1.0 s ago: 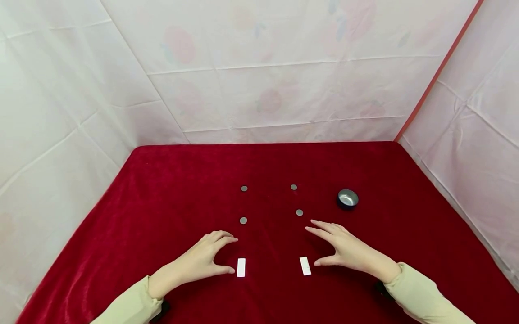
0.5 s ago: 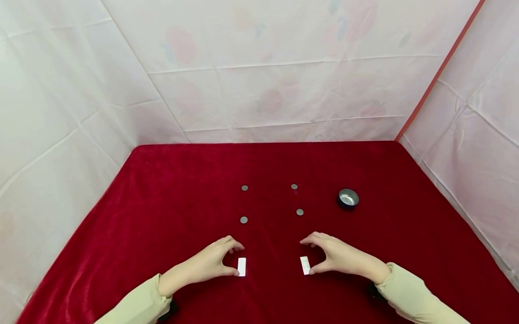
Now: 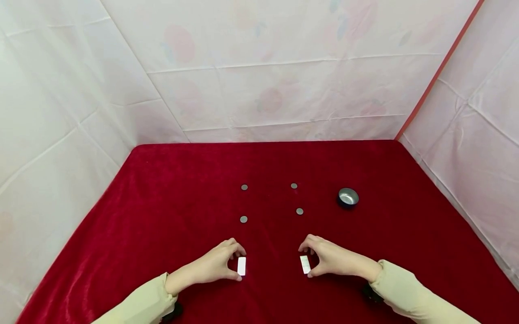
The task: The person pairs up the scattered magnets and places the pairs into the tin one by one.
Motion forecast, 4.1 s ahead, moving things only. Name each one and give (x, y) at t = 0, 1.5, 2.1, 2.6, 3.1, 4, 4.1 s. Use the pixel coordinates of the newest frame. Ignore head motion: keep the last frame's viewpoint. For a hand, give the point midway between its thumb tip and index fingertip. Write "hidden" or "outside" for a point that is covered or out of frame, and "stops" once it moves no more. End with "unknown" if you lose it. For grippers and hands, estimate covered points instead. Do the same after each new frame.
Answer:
rectangular silver magnet: (242, 265) (254, 265) (261, 264) (264, 264) (267, 265) stops
rectangular silver magnet: (305, 264) (297, 262) (291, 263) (286, 264) (277, 264) stops
left hand: (236, 270) (246, 269) (253, 268) (256, 268) (258, 269) stops
right hand: (297, 266) (291, 266) (286, 266) (279, 267) (272, 267) (273, 261) (275, 259)

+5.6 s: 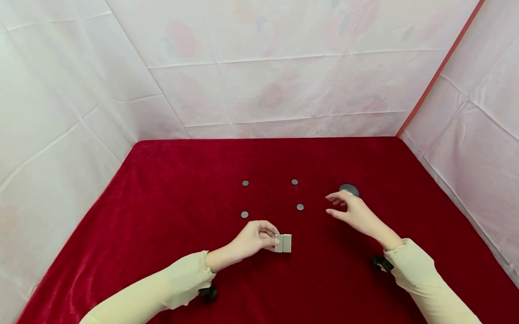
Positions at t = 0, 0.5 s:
rectangular silver magnet: (279, 243) (288, 222)
rectangular silver magnet: (287, 243) (295, 222)
left hand: (273, 241) (280, 220)
right hand: (321, 205) (336, 194)

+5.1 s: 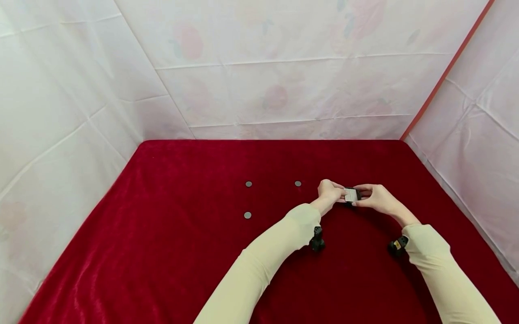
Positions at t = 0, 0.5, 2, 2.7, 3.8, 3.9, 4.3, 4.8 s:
left hand: (341, 192) (339, 191) (331, 197) (308, 198) (257, 207) (253, 209) (244, 214) (243, 217)
right hand: (347, 196) (346, 197) (347, 196) (334, 191) (308, 200) (307, 202) (300, 207) (296, 209)

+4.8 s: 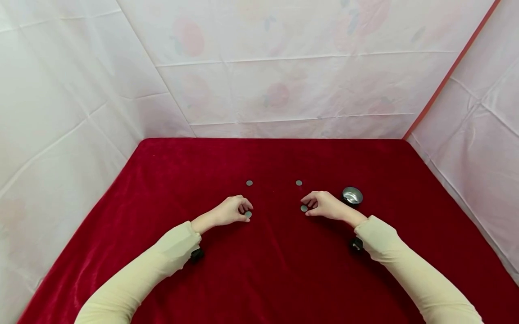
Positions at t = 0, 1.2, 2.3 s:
round gray magnet: (248, 214) (250, 214) (266, 211)
round gray magnet: (304, 208) (303, 208) (291, 211)
left hand: (244, 216) (245, 217) (261, 215)
right hand: (298, 209) (296, 211) (284, 213)

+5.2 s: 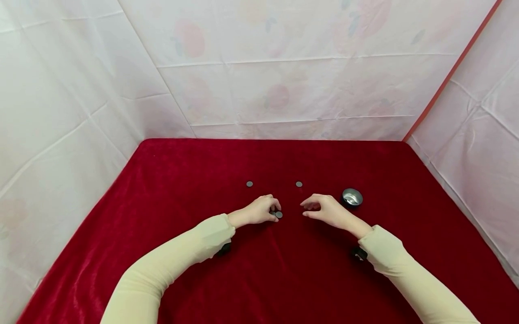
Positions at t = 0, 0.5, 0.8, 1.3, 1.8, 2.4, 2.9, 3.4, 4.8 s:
round gray magnet: (278, 214) (278, 215) (278, 214) (278, 214) (284, 212) (294, 209) (302, 208) (312, 205) (341, 195)
round gray magnet: (279, 214) (279, 214) (279, 214) (279, 214) (284, 211) (294, 208) (302, 208) (313, 204) (341, 195)
left hand: (272, 217) (272, 217) (272, 217) (272, 216) (278, 214) (288, 211) (296, 211) (307, 207) (337, 198)
right hand: (296, 211) (311, 208) (319, 207) (333, 200) (345, 195) stops

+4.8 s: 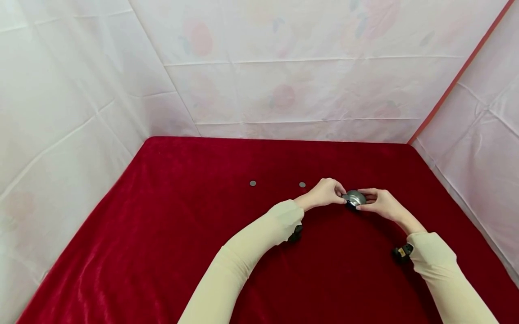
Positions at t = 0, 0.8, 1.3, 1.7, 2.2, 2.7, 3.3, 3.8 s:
left hand: (341, 200) (348, 198) (351, 197) (346, 196) (338, 200) (318, 194) (288, 187) (267, 183)
right hand: (352, 199) (352, 199) (352, 199) (352, 199) (352, 199) (348, 192) (326, 186) (311, 183)

